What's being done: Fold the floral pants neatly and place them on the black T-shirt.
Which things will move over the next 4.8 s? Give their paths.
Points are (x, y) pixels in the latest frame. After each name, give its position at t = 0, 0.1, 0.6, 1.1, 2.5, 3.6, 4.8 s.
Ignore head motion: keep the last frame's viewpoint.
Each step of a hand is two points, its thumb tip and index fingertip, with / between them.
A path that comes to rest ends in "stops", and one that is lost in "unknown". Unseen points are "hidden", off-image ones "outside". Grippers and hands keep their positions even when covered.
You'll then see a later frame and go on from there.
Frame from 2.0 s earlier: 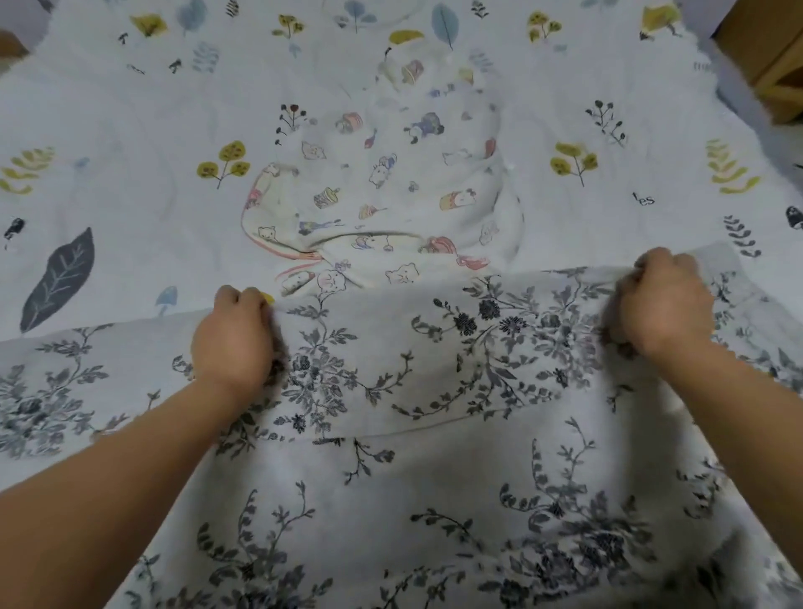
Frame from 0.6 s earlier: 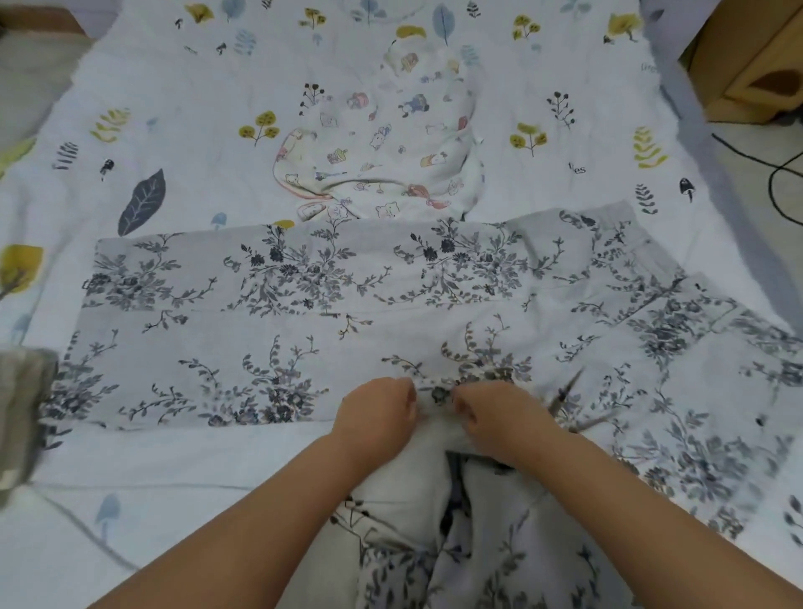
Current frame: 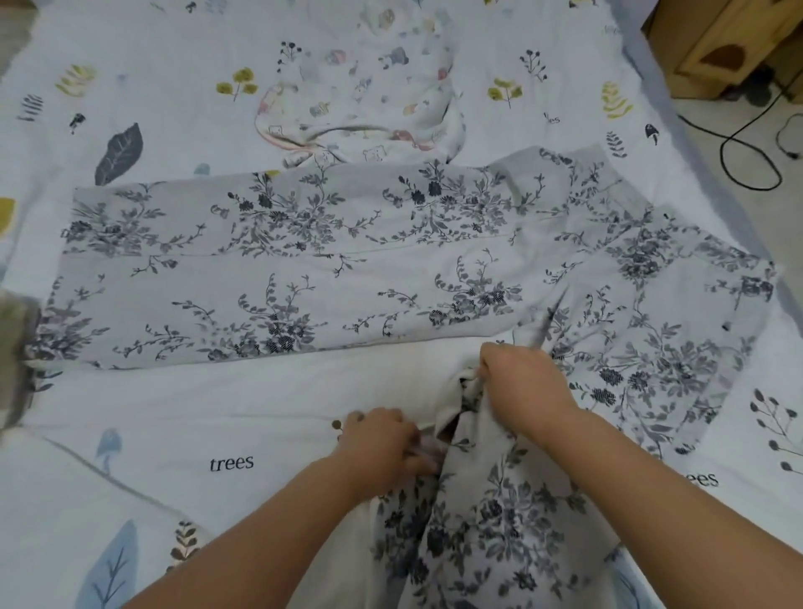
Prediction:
gray floral pants: (464, 308) (461, 311) (432, 317) (410, 309) (391, 321) (359, 326) (352, 344)
left hand: (430, 458)/(414, 436) (406, 472)/(393, 453) (235, 354)/(208, 368) (151, 397)/(120, 419) (182, 329)/(185, 321) (128, 430)/(114, 433) (118, 366)/(127, 351)
right hand: (496, 359)/(488, 363) (481, 370)/(475, 350) (502, 293)/(505, 319) (477, 283)/(475, 303) (381, 299)/(396, 314) (260, 518)/(263, 420) (327, 312)/(338, 306)

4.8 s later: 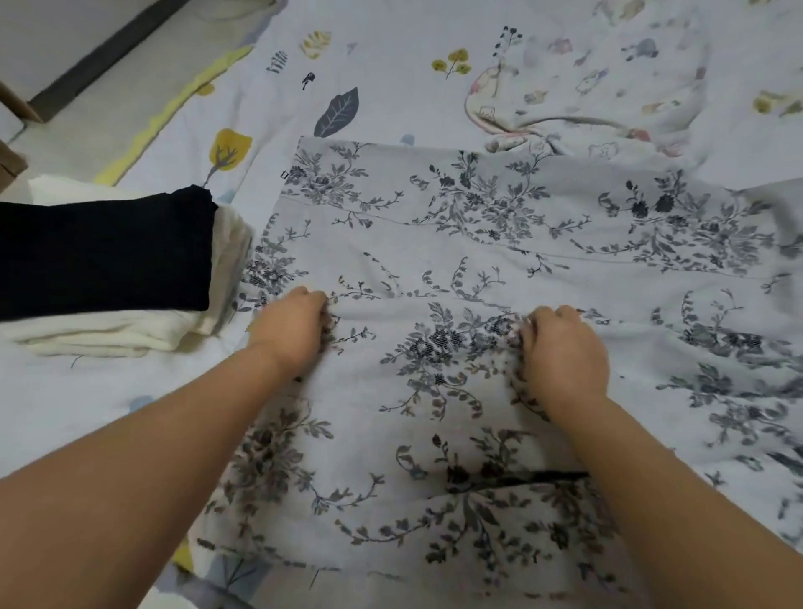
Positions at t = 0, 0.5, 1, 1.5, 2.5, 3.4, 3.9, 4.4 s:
gray floral pants: (552, 358) (550, 348) (581, 356) (613, 340) (743, 363) outside outside outside
left hand: (311, 308)/(318, 296) (438, 361)/(424, 314) (467, 367)/(460, 365) (708, 392)/(688, 396) outside outside outside outside
right hand: (533, 314)/(538, 310) (487, 383)/(518, 330) (568, 387)/(552, 373) outside outside outside outside outside

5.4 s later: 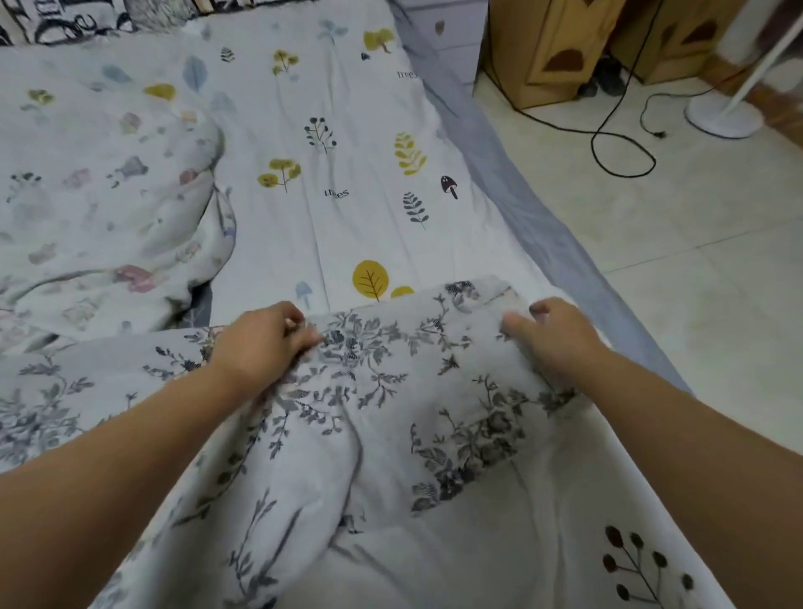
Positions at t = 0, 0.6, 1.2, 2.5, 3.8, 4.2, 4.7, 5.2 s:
gray floral pants: (295, 421) (316, 412) (370, 431) (258, 487) (16, 596) outside outside (62, 499)
left hand: (320, 326)/(302, 329) (337, 320)/(320, 313) (331, 314)/(313, 331) (419, 407)/(418, 400) outside outside outside outside
right hand: (503, 310)/(526, 307) (539, 349)/(565, 360) (586, 369)/(599, 399) (495, 418)/(490, 412) outside outside/(10, 556) (30, 378)/(48, 384) (127, 380)/(142, 382)

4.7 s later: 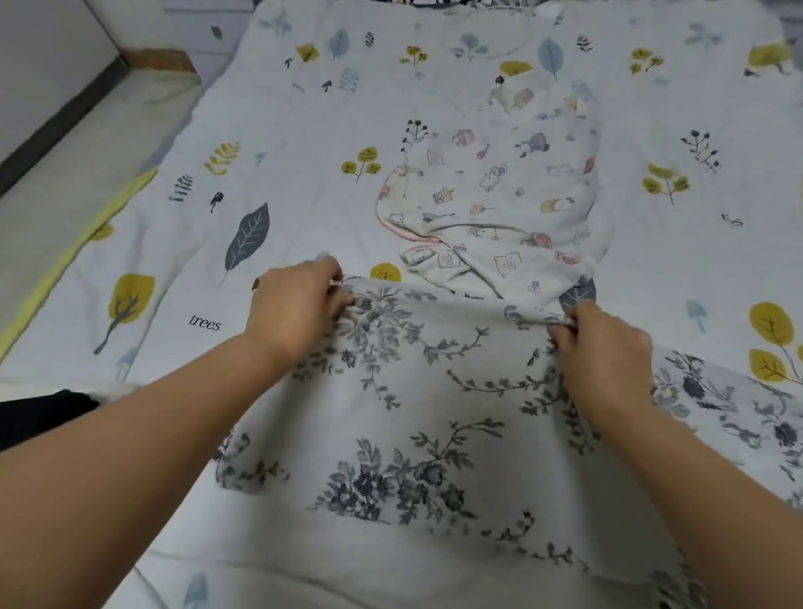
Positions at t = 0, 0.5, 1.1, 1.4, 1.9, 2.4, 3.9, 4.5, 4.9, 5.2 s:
gray floral pants: (514, 433) (500, 413) (477, 398) (467, 397) (472, 393) (490, 407) (445, 464) (401, 440) (395, 430) (378, 431)
left hand: (352, 289)/(332, 274) (325, 318)/(313, 337) (275, 321)/(266, 328) (285, 316)/(253, 329) (262, 360)/(237, 360) (234, 396)/(208, 423) (206, 467)/(173, 461) (211, 452)/(172, 456) (233, 490)/(167, 444) (194, 479)/(181, 473)
right hand: (555, 318)/(566, 328) (553, 336)/(556, 342) (560, 308)/(568, 324) (536, 310)/(555, 312) (522, 315)/(546, 316) (384, 490)/(389, 473) (369, 380)/(380, 366) (361, 323)/(368, 309) (263, 384)/(252, 343) (213, 364)/(234, 382)

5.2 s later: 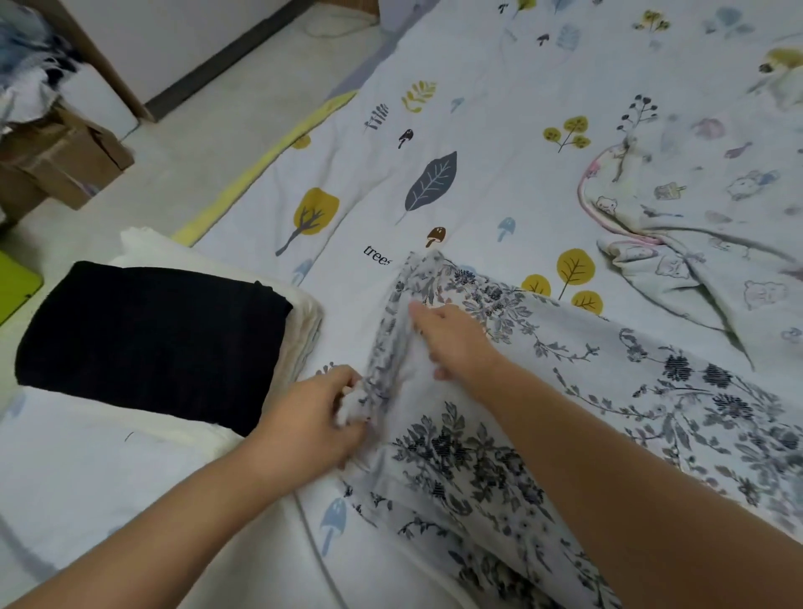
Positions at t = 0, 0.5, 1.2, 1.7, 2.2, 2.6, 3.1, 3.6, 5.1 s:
gray floral pants: (590, 439) (747, 547) outside outside outside outside outside outside outside
left hand: (376, 412)/(368, 401) (606, 559)/(613, 470) outside outside/(739, 504) (716, 607)/(667, 516) (749, 493)/(720, 412) (705, 424)/(699, 374) (652, 398)/(648, 404) outside
right hand: (404, 301)/(412, 326) (552, 342)/(559, 319) outside outside outside outside outside outside outside

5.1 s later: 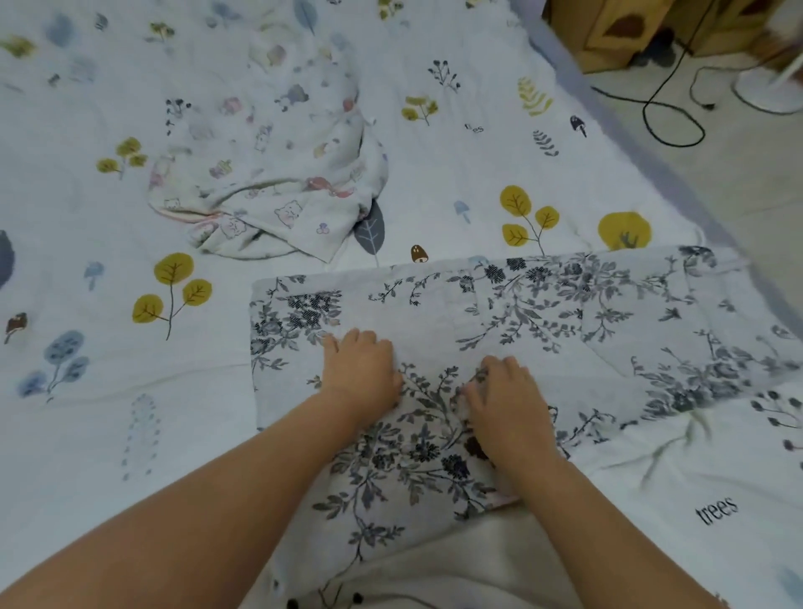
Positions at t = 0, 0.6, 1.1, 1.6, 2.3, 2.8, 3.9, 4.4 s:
gray floral pants: (502, 370) (517, 359) (507, 353) (513, 360) (500, 374) (384, 393) (395, 392) (389, 400)
left hand: (397, 361)/(384, 345) (546, 348)/(531, 355) (643, 374)/(634, 346) (643, 370)/(639, 335) (502, 187)/(496, 226) (270, 373)/(253, 363) (398, 389)/(389, 341) (399, 430)/(388, 360)
right hand: (468, 376)/(484, 354) (639, 380)/(619, 385) (735, 382)/(738, 393) (709, 336)/(699, 342) (481, 372)/(453, 350) (450, 410)/(465, 378) (411, 409)/(433, 389) (501, 416)/(525, 404)

